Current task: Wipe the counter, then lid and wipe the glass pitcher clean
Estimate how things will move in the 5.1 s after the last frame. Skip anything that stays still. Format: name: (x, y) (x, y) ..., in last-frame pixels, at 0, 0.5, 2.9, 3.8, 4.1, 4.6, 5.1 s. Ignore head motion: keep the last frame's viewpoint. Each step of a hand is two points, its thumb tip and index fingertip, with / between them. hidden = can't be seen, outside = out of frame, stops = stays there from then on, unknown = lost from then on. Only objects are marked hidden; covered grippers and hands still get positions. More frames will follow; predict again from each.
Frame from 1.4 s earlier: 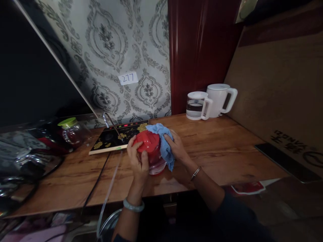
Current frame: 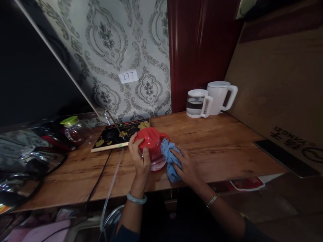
glass pitcher with red lid: (153, 148) (150, 147) (151, 149) (176, 131) (179, 126) (179, 126) (180, 115)
blue cloth: (172, 160) (162, 157) (143, 173) (168, 154) (172, 147) (170, 148) (173, 134)
left hand: (146, 148)/(144, 140) (145, 149)/(144, 140) (138, 168)/(137, 165) (170, 146)/(165, 144) (174, 141)/(167, 138) (172, 138)/(167, 135) (174, 126)/(170, 123)
right hand: (174, 162)/(168, 149) (163, 158)/(165, 140) (163, 143)/(163, 134) (190, 134)/(194, 124) (188, 147)/(195, 137) (183, 140)/(182, 134) (184, 127)/(183, 121)

